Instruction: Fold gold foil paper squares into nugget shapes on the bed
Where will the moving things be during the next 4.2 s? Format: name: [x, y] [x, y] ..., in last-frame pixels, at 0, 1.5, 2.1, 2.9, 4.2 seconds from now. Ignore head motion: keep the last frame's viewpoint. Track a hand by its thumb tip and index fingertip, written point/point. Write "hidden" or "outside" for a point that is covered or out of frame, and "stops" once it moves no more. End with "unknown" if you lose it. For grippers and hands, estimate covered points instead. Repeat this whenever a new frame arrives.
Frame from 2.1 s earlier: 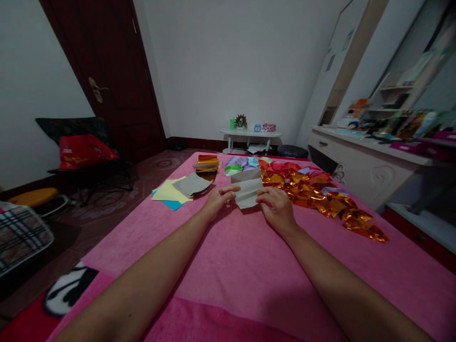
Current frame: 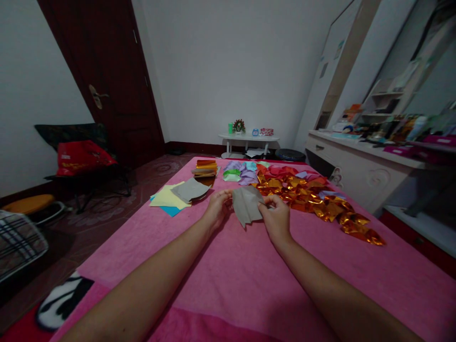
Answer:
gold foil paper square with gray back: [247, 204] [253, 202] [253, 202] [256, 202] [239, 228]
left hand: [236, 195]/[236, 193] [246, 198]/[241, 201] [247, 199]/[244, 198] [254, 200]/[247, 202] [218, 233]/[240, 221]
right hand: [261, 204]/[263, 203] [259, 202]/[262, 200] [259, 202]/[263, 200] [255, 204]/[261, 194] [253, 245]/[246, 234]

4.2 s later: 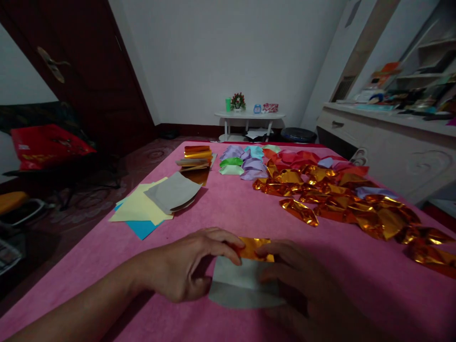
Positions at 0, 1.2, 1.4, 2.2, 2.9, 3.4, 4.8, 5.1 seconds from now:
gold foil paper square with gray back: [246, 272] [247, 260] [247, 258] [249, 250] [241, 250] [243, 246] [246, 257] [246, 256]
left hand: [209, 282]/[249, 266] [232, 243]/[242, 236] [231, 241]/[241, 230] [240, 256]/[251, 241] [234, 300]/[230, 263] [219, 257]/[230, 260] [237, 274]/[242, 267] [237, 267]/[243, 260]
right hand: [272, 302]/[259, 282] [272, 258]/[261, 244] [271, 246]/[262, 244] [269, 226]/[265, 221] [266, 278]/[274, 274] [279, 275]/[269, 269] [264, 232]/[260, 216] [278, 251]/[263, 257]

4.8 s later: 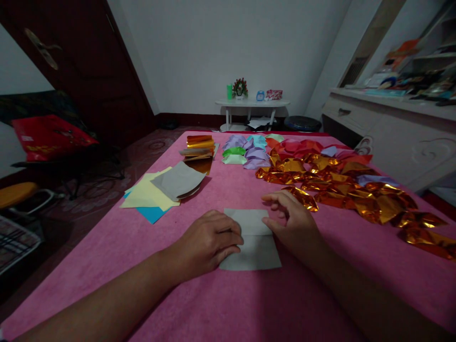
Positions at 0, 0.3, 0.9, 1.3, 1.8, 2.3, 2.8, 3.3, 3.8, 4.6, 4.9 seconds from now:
gold foil paper square with gray back: [249, 238] [249, 237] [247, 234] [248, 244] [248, 246] [248, 240] [246, 238] [249, 230] [249, 223] [240, 225] [238, 224]
left hand: [241, 252]/[245, 247] [241, 247]/[246, 241] [241, 234]/[238, 196] [232, 235]/[238, 237] [233, 239]/[236, 240] [232, 226]/[237, 218] [224, 263]/[242, 240] [234, 234]/[240, 225] [251, 245]/[251, 242] [221, 234]/[236, 237] [220, 233]/[234, 234]
right hand: [266, 217]/[263, 202] [279, 233]/[265, 239] [267, 231]/[261, 208] [272, 239]/[265, 244] [269, 240]/[265, 246] [268, 218]/[265, 217] [283, 270]/[265, 249] [269, 237]/[265, 221] [265, 219]/[262, 215] [262, 226]/[254, 215] [255, 228]/[243, 220]

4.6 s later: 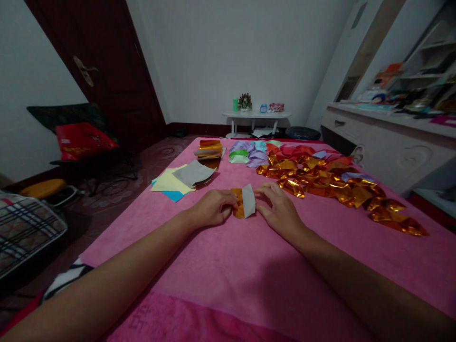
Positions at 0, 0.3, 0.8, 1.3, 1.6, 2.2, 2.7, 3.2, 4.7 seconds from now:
left hand: [228, 209]/[240, 211] [228, 209]/[238, 210] [227, 209]/[236, 213] [227, 211]/[237, 213] [230, 213]/[237, 211] [235, 207]/[238, 209] [233, 205]/[233, 204] [231, 197]/[231, 199] [243, 215]/[242, 219]
right hand: [259, 204]/[253, 194] [254, 206]/[245, 199] [251, 213]/[239, 213] [251, 208]/[245, 192] [258, 209]/[247, 208] [250, 215]/[245, 216] [249, 212]/[246, 213] [249, 201]/[248, 201] [263, 222]/[258, 227]

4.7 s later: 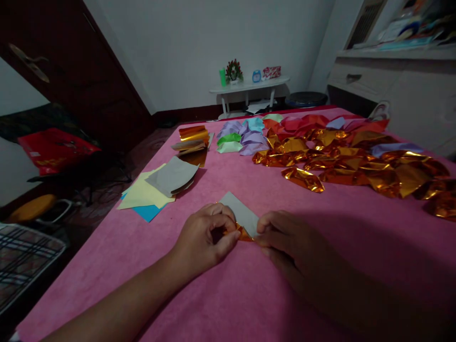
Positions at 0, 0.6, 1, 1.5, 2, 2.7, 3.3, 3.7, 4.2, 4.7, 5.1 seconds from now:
gold foil paper square with gray back: [240, 219] [237, 218] [234, 211] [239, 209] [240, 207] [239, 205] [240, 205] [245, 209] [266, 227] [250, 240] [241, 238]
left hand: [238, 234]/[236, 240] [234, 230]/[240, 235] [237, 232]/[238, 230] [237, 237]/[244, 231] [233, 240]/[243, 236] [240, 244]/[247, 236] [241, 243]/[245, 239] [241, 244]/[241, 242] [246, 231]/[238, 213] [236, 214]/[232, 212] [240, 211]/[251, 215]
right hand: [267, 243]/[260, 253] [264, 245]/[247, 242] [260, 239]/[249, 240] [266, 224]/[249, 228] [251, 217]/[248, 222] [246, 208]/[251, 207] [243, 182]/[241, 177] [244, 191]/[242, 191] [278, 209]/[281, 208] [276, 250]/[280, 227] [283, 258]/[258, 240]

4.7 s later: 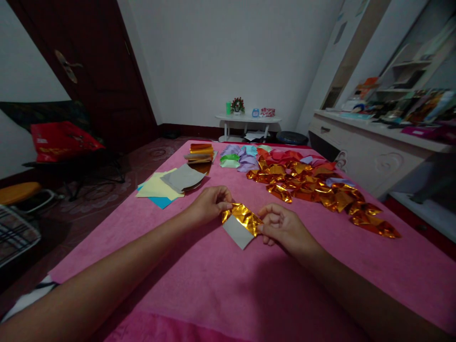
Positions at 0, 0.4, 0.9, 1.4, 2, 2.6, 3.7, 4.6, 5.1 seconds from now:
gold foil paper square with gray back: [241, 223] [234, 224] [233, 225] [232, 223] [234, 220] [233, 220] [251, 215] [250, 208] [244, 197]
left hand: [233, 207]/[230, 205] [235, 207]/[242, 211] [240, 209]/[243, 212] [227, 223]/[241, 220] [232, 223]/[234, 224] [236, 224]/[247, 205] [236, 217]/[250, 214] [243, 207]/[245, 206] [240, 193]/[242, 189]
right hand: [257, 226]/[261, 216] [261, 237]/[246, 224] [246, 226]/[241, 235] [243, 227]/[242, 230] [243, 228]/[240, 230] [241, 231]/[237, 237] [267, 221]/[264, 222] [264, 211]/[264, 208] [252, 194]/[252, 192]

